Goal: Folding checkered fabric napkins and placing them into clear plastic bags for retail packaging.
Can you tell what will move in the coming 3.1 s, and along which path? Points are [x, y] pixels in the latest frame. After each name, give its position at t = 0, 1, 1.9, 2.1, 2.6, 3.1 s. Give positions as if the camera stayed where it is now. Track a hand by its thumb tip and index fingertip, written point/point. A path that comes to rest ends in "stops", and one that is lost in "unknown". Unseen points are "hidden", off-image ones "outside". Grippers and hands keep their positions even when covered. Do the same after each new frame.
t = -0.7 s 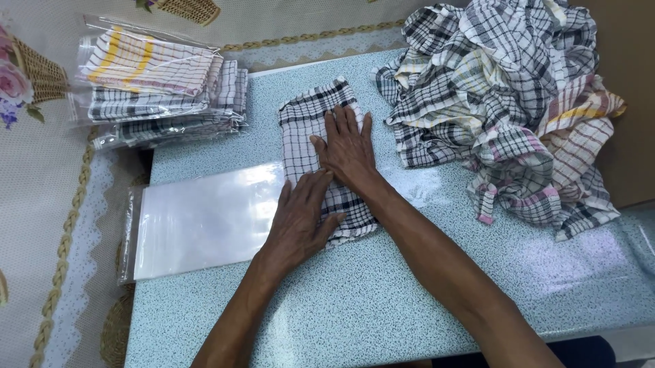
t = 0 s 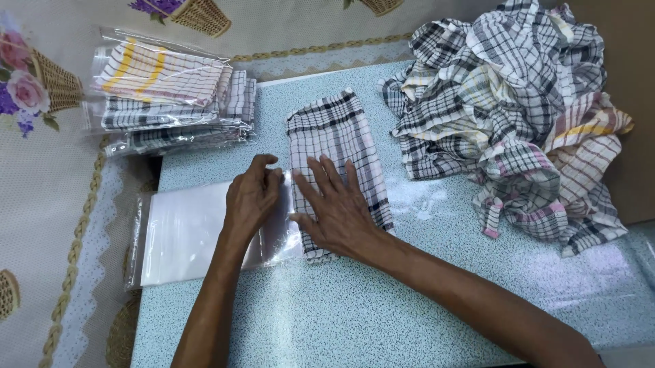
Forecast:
left hand: [276, 172]/[278, 163] [291, 92]/[289, 85] [318, 93]/[326, 80] [318, 71]/[327, 60] [336, 92]/[339, 89] [345, 92]/[348, 90]
right hand: [289, 213]/[294, 175] [293, 230]/[294, 189] [294, 229]/[295, 188] [297, 227]/[295, 183] [296, 230]/[296, 182] [326, 200]/[321, 186]

